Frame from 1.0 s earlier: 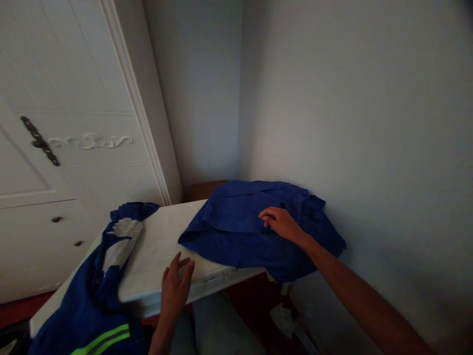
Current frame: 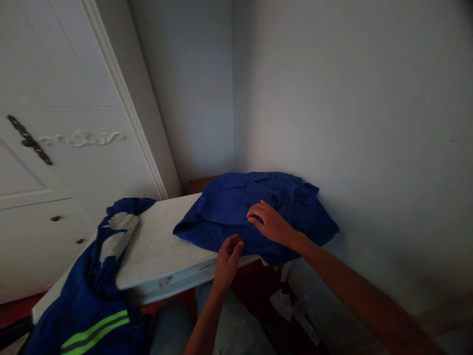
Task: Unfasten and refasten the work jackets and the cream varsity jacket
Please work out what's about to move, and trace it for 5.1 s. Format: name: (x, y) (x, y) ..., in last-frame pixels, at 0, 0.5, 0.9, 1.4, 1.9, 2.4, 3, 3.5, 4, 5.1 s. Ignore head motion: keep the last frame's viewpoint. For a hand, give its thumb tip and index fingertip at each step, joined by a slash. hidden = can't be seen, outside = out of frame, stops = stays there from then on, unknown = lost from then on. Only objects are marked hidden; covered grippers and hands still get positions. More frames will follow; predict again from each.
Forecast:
blue work jacket with reflective stripes: (242, 213) (246, 213) (253, 208) (249, 222) (242, 240) (240, 245) (241, 248) (241, 247) (242, 244) (242, 242)
left hand: (242, 241)/(240, 236) (246, 242)/(240, 238) (224, 235)/(224, 228) (227, 254)/(227, 254) (213, 279)/(213, 285) (201, 291)/(204, 298) (206, 297)/(210, 298) (207, 304)/(214, 301) (212, 303)/(215, 297) (212, 296)/(218, 309)
right hand: (249, 219)/(246, 217) (254, 208)/(256, 212) (253, 231)/(246, 233) (248, 284)/(245, 283) (230, 310)/(228, 286) (215, 297)/(214, 301) (217, 300)/(216, 296) (215, 299)/(212, 300) (220, 293)/(216, 294) (219, 296)/(214, 298)

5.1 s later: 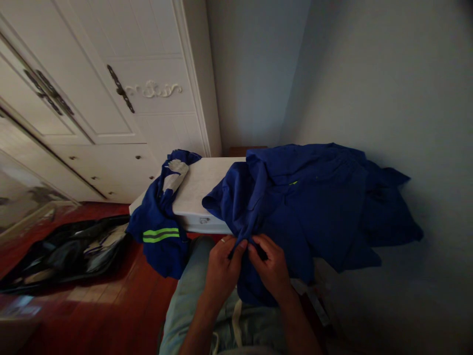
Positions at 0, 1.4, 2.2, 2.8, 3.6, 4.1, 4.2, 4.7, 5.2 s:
left hand: (244, 241)/(247, 253) (231, 233)/(234, 246) (228, 240)/(228, 251) (259, 228)/(264, 217) (261, 229)/(267, 226) (259, 229)/(264, 222) stops
right hand: (250, 244)/(245, 244) (246, 244)/(240, 242) (328, 252)/(315, 254) (306, 261)/(300, 271) (270, 231)/(268, 220) (273, 232)/(271, 221) (273, 231)/(271, 222) (272, 227)/(267, 225) (272, 228)/(266, 225)

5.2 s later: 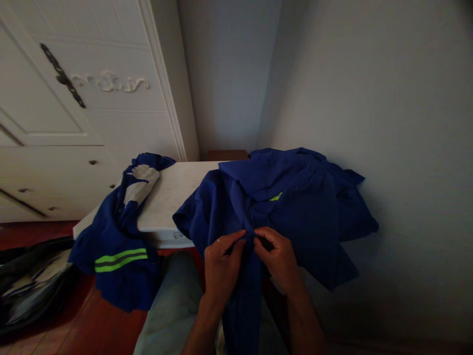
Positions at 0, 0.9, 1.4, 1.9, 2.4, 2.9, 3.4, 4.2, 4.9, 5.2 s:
blue work jacket with reflective stripes: (268, 214) (267, 215) (268, 216) (268, 217) (268, 219) (267, 220) (267, 221) (265, 216) (263, 224) (263, 225)
left hand: (241, 240)/(246, 232) (235, 241)/(239, 233) (234, 243)/(237, 236) (238, 246)/(242, 238) (233, 242)/(236, 235) (231, 243)/(233, 238) (227, 242)/(230, 237) (235, 243)/(234, 236) (214, 240)/(216, 241) (215, 245)/(217, 230)
right hand: (256, 238)/(249, 236) (251, 242)/(246, 240) (245, 243)/(242, 243) (252, 242)/(245, 239) (249, 245)/(244, 244) (244, 243)/(240, 236) (245, 244)/(236, 239) (243, 238)/(234, 237) (273, 241)/(275, 245) (275, 256)/(278, 253)

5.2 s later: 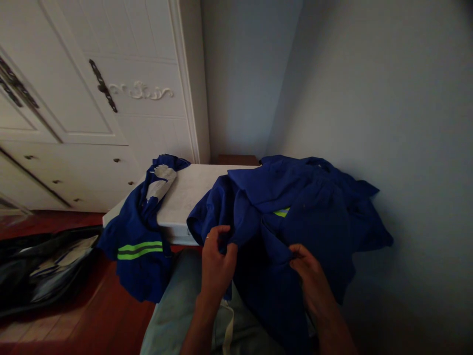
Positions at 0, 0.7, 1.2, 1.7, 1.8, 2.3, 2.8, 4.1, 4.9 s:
blue work jacket with reflective stripes: (275, 227) (274, 224) (269, 222) (264, 229) (263, 239) (270, 223) stops
left hand: (229, 242)/(231, 229) (241, 239)/(241, 228) (243, 242)/(245, 230) (236, 241)/(235, 233) (236, 241)/(235, 233) (240, 241)/(240, 234) (260, 250)/(260, 232) (256, 244)/(257, 238) (252, 240)/(259, 238)
right hand: (285, 258)/(288, 256) (298, 182)/(306, 161) (274, 138)/(271, 144) (215, 186)/(219, 181) (224, 217)/(234, 209) (263, 239)/(262, 234) (267, 236)/(262, 235) (263, 242)/(261, 243) (264, 245)/(263, 248)

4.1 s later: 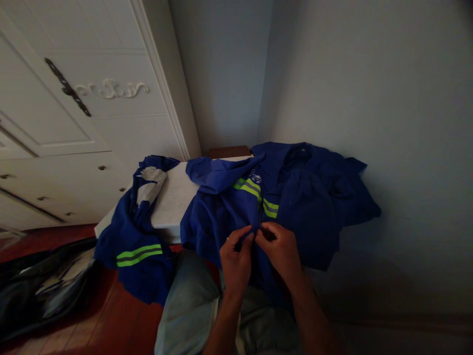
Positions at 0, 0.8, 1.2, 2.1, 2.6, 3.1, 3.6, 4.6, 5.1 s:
left hand: (251, 234)/(252, 228) (246, 231)/(253, 228) (251, 237)/(255, 226) (242, 234)/(248, 231) (230, 230)/(235, 228) (258, 236)/(258, 216) (262, 231)/(269, 214) (259, 236)/(266, 232) (257, 236)/(266, 231)
right hand: (258, 231)/(256, 232) (259, 233)/(258, 236) (259, 233)/(257, 233) (255, 234)/(249, 230) (274, 229)/(273, 233) (294, 249)/(291, 252) (283, 276)/(298, 277) (270, 241)/(267, 236) (275, 241)/(276, 245)

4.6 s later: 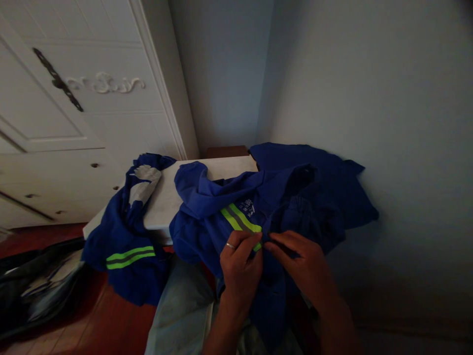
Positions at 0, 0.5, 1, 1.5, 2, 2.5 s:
left hand: (256, 240)/(263, 237) (254, 240)/(263, 236) (256, 241)/(264, 233) (255, 242)/(263, 237) (253, 243)/(258, 238) (252, 240)/(251, 237)
right hand: (268, 245)/(264, 240) (273, 245)/(274, 249) (264, 235)/(267, 245) (267, 243)/(265, 246) (266, 240)/(261, 239) (266, 237)/(261, 237)

